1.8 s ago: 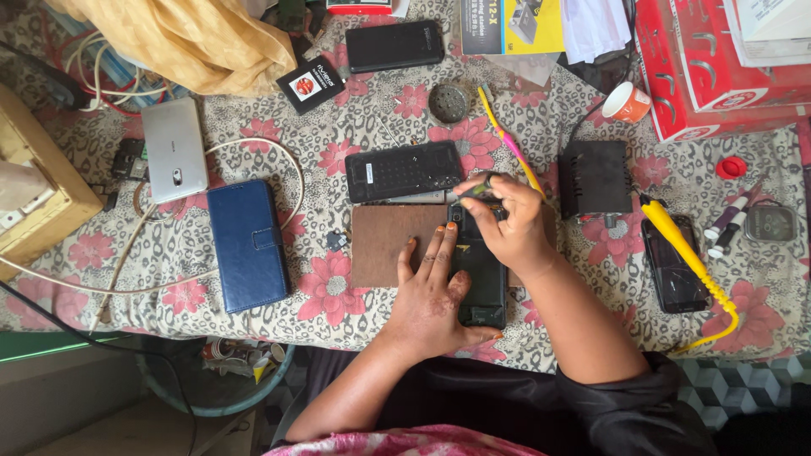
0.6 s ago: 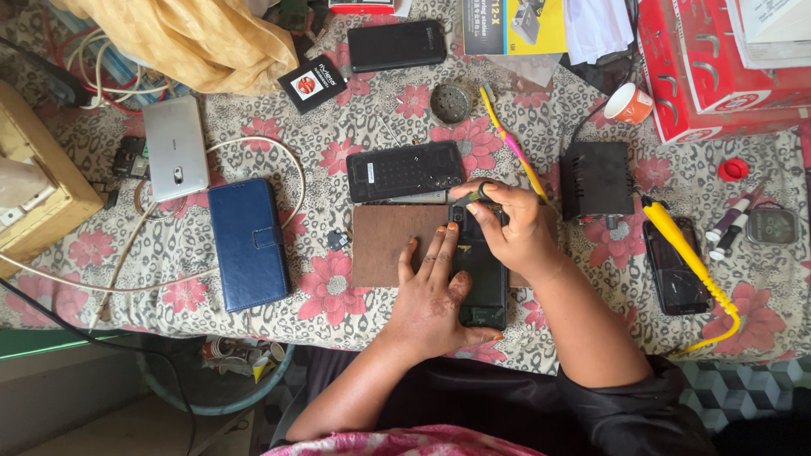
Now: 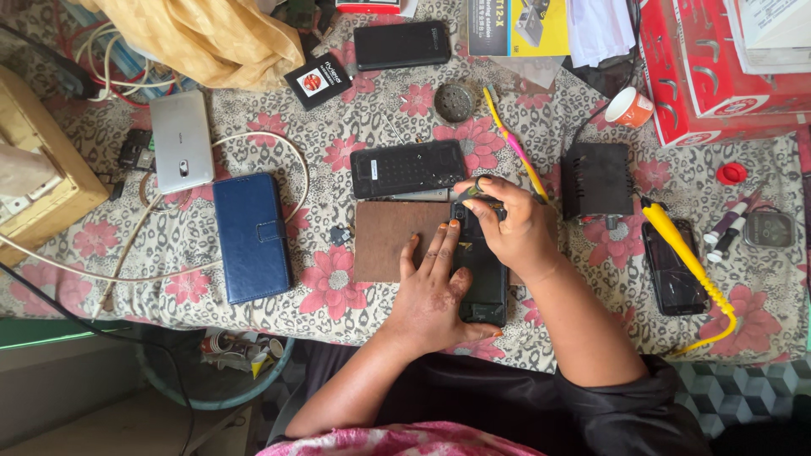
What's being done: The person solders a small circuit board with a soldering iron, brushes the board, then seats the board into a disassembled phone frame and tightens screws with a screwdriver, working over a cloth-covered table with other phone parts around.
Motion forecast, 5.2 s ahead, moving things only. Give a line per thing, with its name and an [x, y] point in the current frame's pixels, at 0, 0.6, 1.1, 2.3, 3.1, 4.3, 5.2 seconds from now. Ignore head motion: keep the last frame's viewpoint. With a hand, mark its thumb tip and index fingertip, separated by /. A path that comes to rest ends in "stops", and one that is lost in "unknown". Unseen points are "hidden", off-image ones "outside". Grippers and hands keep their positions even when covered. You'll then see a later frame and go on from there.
green and black precision screwdriver: [473, 190] [476, 175] [473, 149] [471, 150] [536, 170] [557, 187] [535, 188]
left hand: [492, 337]/[462, 280] [494, 332]/[465, 273] [497, 336]/[469, 278] [499, 337]/[471, 278] [502, 330]/[462, 258] [500, 334]/[457, 243] [501, 334]/[459, 241]
right hand: [470, 201]/[486, 182] [473, 188]/[488, 156] [467, 159]/[498, 126] [466, 159]/[495, 131] [523, 183]/[572, 158] [544, 191]/[604, 172] [526, 200]/[563, 175]

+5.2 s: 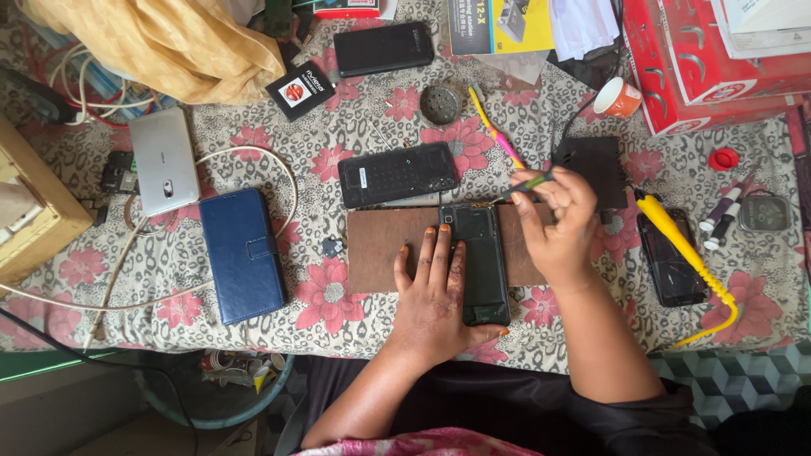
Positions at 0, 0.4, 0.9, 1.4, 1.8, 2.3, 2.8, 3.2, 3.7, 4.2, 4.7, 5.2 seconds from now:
green and black precision screwdriver: [527, 185] [522, 188] [526, 192] [520, 186] [514, 190] [516, 187] [513, 186] [517, 184] [516, 184] [521, 169] [463, 157] [445, 166]
right hand: [519, 197]/[555, 171] [518, 198]/[547, 174] [507, 201]/[549, 181] [519, 199]/[548, 176] [505, 203]/[535, 182] [500, 203]/[537, 182] [509, 200]/[536, 176] [498, 195]/[535, 171] [497, 194]/[538, 171] [510, 184]/[552, 150] [458, 172]/[490, 132] [445, 177]/[471, 147]

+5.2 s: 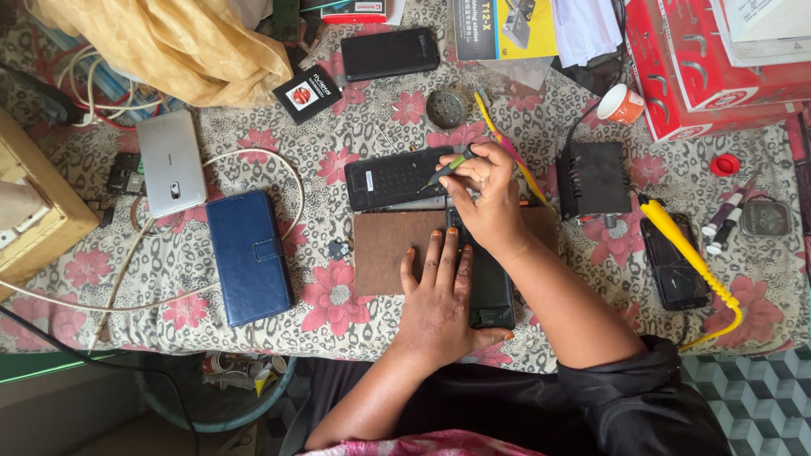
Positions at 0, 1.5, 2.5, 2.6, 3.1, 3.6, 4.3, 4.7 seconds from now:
green and black precision screwdriver: [449, 170] [526, 179] [554, 214] [554, 214] [553, 214] [551, 217] [525, 226] [520, 220]
left hand: [507, 340]/[463, 247] [492, 343]/[460, 235] [472, 344]/[460, 238] stops
right hand: [448, 181]/[474, 151] [515, 191]/[570, 164] [548, 221]/[603, 199] [548, 219]/[602, 198] [547, 220]/[601, 199] [544, 227]/[601, 203] [518, 238]/[543, 218] [508, 231]/[542, 208]

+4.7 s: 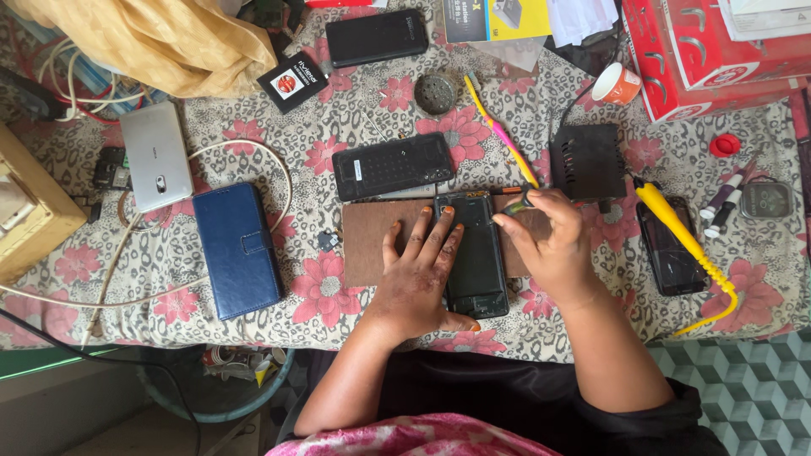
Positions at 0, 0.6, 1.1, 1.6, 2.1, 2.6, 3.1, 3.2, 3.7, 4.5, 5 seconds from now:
green and black precision screwdriver: [514, 206] [503, 211] [511, 208] [516, 208] [508, 210] [521, 203] [466, 145] [458, 135] [439, 125] stops
right hand: [503, 218]/[536, 194] [508, 222]/[522, 201] [505, 225]/[531, 201] [507, 224]/[539, 198] [494, 219]/[526, 202] [506, 216]/[546, 195] [460, 158]/[496, 115] [453, 146]/[486, 105] [437, 128]/[468, 92] stops

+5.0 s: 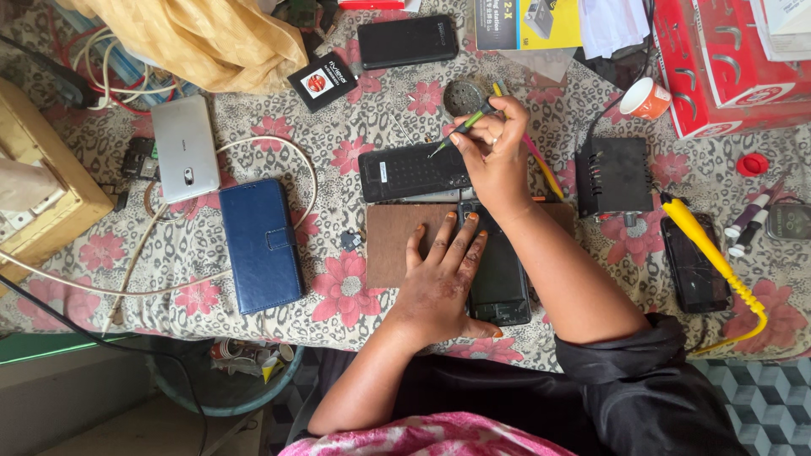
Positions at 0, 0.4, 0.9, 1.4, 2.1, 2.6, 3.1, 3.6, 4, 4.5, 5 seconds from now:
right hand: [456, 132]/[493, 97] [459, 131]/[495, 95] [456, 131]/[491, 96] [459, 132]/[495, 98] [459, 133]/[496, 97] [461, 132]/[497, 96] [465, 126]/[508, 91] [469, 121]/[511, 87] [462, 123]/[499, 88] stops

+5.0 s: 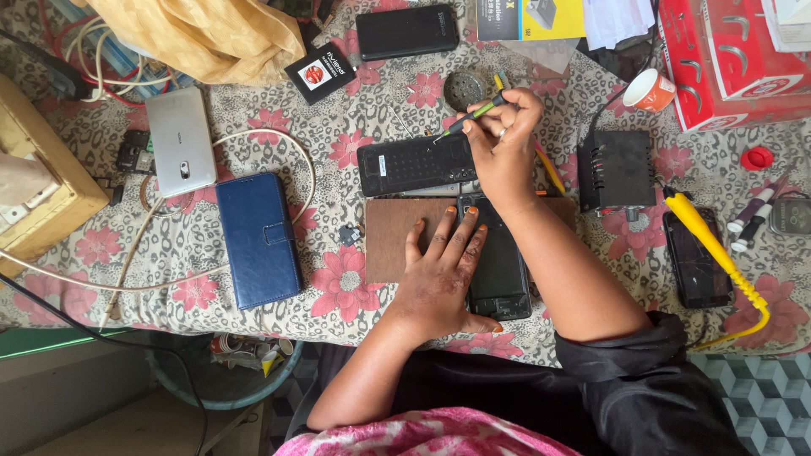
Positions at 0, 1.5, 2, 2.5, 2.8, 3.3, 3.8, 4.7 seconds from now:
green and black precision screwdriver: [469, 118] [566, 205] [583, 246] [579, 248] [575, 247] stops
black disassembled phone frame: [495, 257] [485, 226] [481, 214] stops
left hand: [492, 337]/[480, 227] [492, 301]/[465, 197] [485, 290]/[462, 186] [484, 292]/[461, 186] [484, 292]/[461, 186] [484, 291]/[461, 186] [485, 291]/[462, 186] [512, 279]/[494, 195]
right hand: [465, 118]/[501, 85] [567, 209]/[624, 196] [582, 251]/[641, 235] [578, 248]/[634, 233] [576, 248]/[629, 231] stops

